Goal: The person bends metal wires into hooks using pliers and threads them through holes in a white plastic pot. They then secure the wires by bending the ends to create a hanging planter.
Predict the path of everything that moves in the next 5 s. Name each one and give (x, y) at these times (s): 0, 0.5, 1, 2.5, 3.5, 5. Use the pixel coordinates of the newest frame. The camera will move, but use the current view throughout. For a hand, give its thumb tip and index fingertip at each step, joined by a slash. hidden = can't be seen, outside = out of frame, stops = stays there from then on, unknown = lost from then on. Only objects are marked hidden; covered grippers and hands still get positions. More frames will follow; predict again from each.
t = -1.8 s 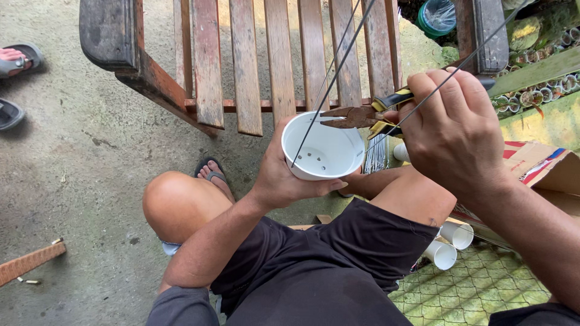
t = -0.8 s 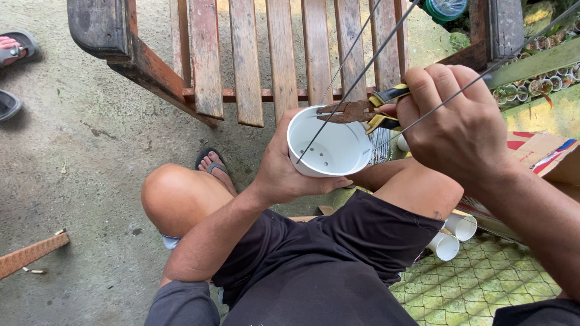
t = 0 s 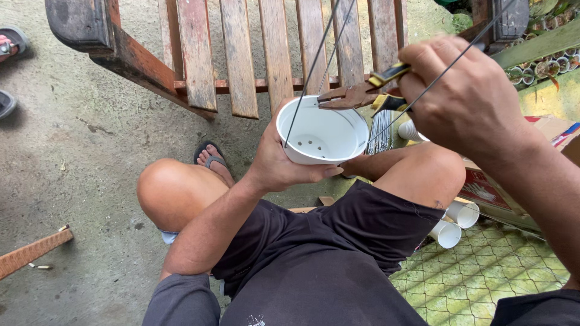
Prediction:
rusty pliers with yellow and black handles: (374, 92) (386, 95) (415, 92) (369, 83) (366, 80) (361, 86)
right hand: (413, 86)/(417, 84) (435, 93)/(406, 66) (405, 134)/(402, 115) (402, 85)/(391, 71) (389, 80)/(389, 67) (392, 85)/(392, 80)

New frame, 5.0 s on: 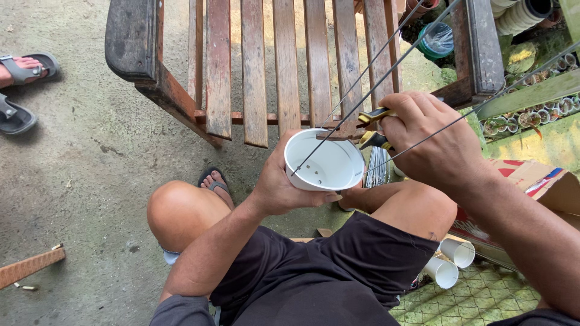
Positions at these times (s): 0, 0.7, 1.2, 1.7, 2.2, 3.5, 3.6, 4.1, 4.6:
right hand: (393, 130)/(392, 126) (396, 137)/(392, 133) (395, 126)/(392, 124) (393, 122)/(399, 123) (393, 127)/(400, 127) (399, 120)/(399, 116) (399, 119)/(399, 115) (396, 124)/(395, 119) (383, 124)/(385, 107)

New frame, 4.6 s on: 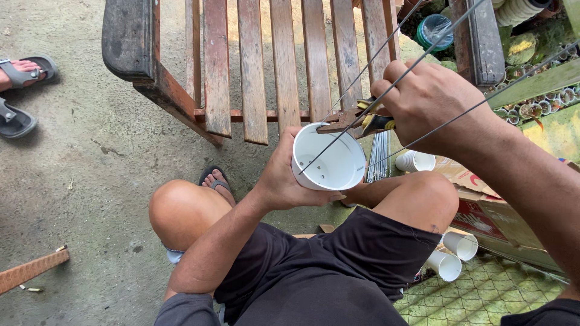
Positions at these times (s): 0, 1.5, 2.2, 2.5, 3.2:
white plastic pot with hanger wires: (328, 157) (322, 147) (321, 149) (320, 145) (324, 121)
rusty pliers with yellow and black handles: (364, 117) (361, 109) (359, 110) (360, 106) (373, 72)
left hand: (335, 199)/(319, 132) (332, 189)/(311, 124) (331, 189)/(311, 127) (330, 184)/(309, 120) (322, 156)/(299, 96)
right hand: (384, 112)/(386, 94) (392, 111)/(389, 104) (389, 109)/(392, 109) (372, 120)/(382, 110) (361, 79)/(331, 81)

